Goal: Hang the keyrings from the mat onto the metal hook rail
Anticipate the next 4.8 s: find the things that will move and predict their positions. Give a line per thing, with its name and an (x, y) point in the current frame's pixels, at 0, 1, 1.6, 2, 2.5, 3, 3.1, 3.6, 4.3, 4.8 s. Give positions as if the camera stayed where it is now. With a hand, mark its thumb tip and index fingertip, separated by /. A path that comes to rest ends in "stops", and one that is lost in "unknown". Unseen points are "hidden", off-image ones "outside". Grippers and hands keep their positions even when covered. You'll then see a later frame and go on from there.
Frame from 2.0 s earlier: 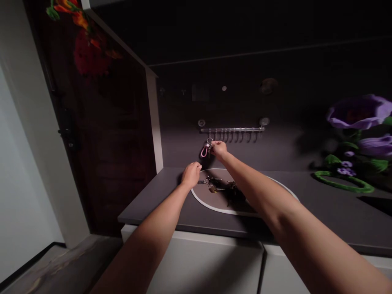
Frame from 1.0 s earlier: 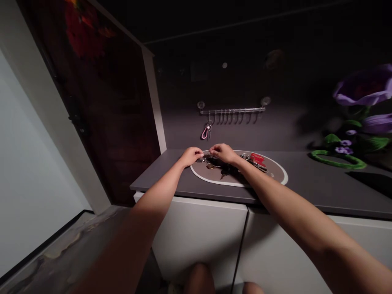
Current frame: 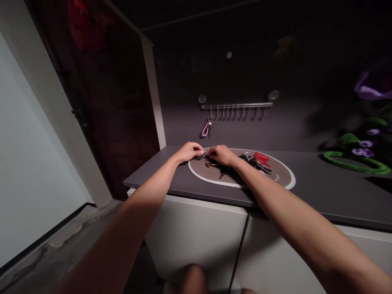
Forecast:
small keyring with dark key: (204, 154) (205, 148) (210, 145) (216, 137) (217, 123) stops
left hand: (204, 153)/(204, 153) (205, 144)/(204, 143) (206, 146)/(206, 146) (207, 148)/(206, 150) (207, 149)/(208, 151) (207, 148)/(208, 150) (207, 148)/(207, 150) (205, 148)/(206, 149) (208, 144)/(209, 143) (208, 154)/(213, 153)
right hand: (211, 157)/(207, 157) (206, 145)/(207, 146) (211, 141)/(214, 142) (217, 132)/(219, 133) (221, 118)/(221, 117) (219, 117)/(219, 116) (219, 118)/(219, 117) (218, 123)/(219, 123) (217, 142)/(217, 143) (220, 155)/(218, 156)

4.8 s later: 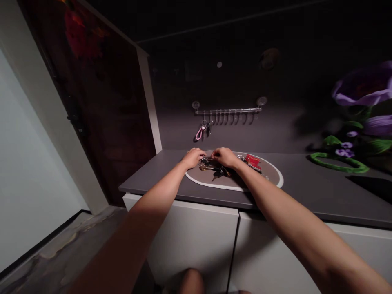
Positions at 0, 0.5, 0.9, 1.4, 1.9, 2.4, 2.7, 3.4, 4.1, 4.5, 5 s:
keyring with black-headed keys: (205, 160) (205, 160) (203, 159) (206, 151) (207, 152) (209, 149) (211, 147) (218, 131) (216, 126) stops
left hand: (202, 157)/(207, 157) (202, 158)/(204, 159) (203, 153)/(205, 154) (206, 147)/(206, 147) (207, 147)/(207, 147) (208, 146)/(208, 145) (208, 148)/(209, 148) (207, 151)/(210, 153) (205, 151)/(207, 153) stops
right hand: (213, 158)/(211, 159) (211, 159)/(210, 160) (211, 160)/(210, 160) (210, 151)/(209, 149) (208, 149)/(209, 150) (211, 146)/(211, 147) (213, 143)/(214, 144) (219, 126)/(220, 128) (219, 119)/(217, 121) (219, 122)/(218, 124) (219, 127)/(219, 127)

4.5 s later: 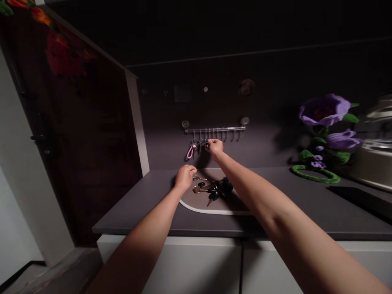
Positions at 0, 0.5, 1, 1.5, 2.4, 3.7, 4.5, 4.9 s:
keyring with silver keys: (198, 178) (198, 178) (198, 178) (198, 178) (196, 179) (204, 177) (206, 170) (210, 166)
left hand: (194, 171)/(198, 172) (193, 170)/(196, 171) (193, 171)/(196, 171) (192, 173)/(192, 174) (194, 174)/(195, 175) (201, 166)/(200, 167) (204, 167)/(203, 166) (202, 170)/(204, 172)
right hand: (208, 140)/(207, 141) (209, 145)/(208, 145) (208, 156)/(207, 158) (207, 175)/(205, 176) (205, 178)/(204, 179) (204, 169)/(203, 170) (207, 163)/(208, 164) (209, 159)/(211, 161)

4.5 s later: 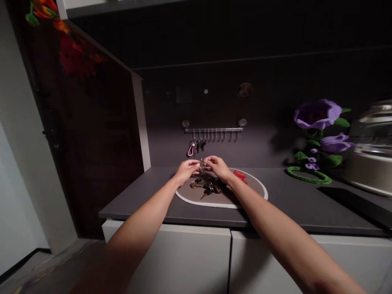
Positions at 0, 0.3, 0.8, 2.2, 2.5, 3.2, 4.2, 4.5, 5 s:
keyring with silver keys: (202, 166) (206, 163) hidden (208, 146) stops
keyring with black fob: (198, 180) (198, 180) (198, 180) (198, 180) (198, 180) (198, 180) (196, 178) (200, 173) (200, 172)
left hand: (201, 164)/(200, 163) (199, 167)/(201, 169) (198, 168)/(201, 171) (197, 168)/(199, 170) (197, 170)/(199, 172) (196, 178)/(199, 178) (198, 171)/(198, 173) (199, 167)/(198, 168) (200, 165)/(200, 165)

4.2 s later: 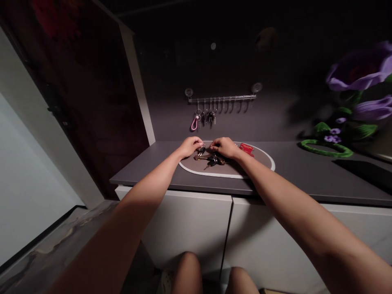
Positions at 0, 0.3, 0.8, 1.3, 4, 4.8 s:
keyring with black fob: (201, 150) (205, 146) (205, 144) (207, 142) (220, 117) (219, 116)
left hand: (203, 144)/(203, 146) (205, 139)/(203, 141) (206, 137)/(205, 138) (207, 138)/(206, 138) (208, 145)/(208, 148) (207, 144)/(207, 145)
right hand: (212, 148)/(210, 148) (209, 145)/(208, 145) (208, 141)/(208, 142) (209, 139)/(210, 140) (221, 112)/(221, 113) (224, 124)/(223, 124)

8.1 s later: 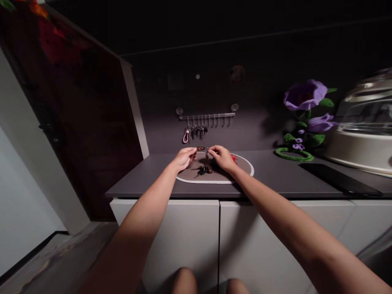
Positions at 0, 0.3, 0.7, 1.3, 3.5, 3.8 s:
keyring with bronze clasp: (202, 152) (201, 152) (201, 157) (201, 157) hidden (206, 136)
left hand: (198, 149)/(198, 150) (197, 148)/(198, 151) (202, 152)/(203, 152) (203, 150)/(202, 151) (201, 153)/(201, 158) (202, 155)/(203, 157)

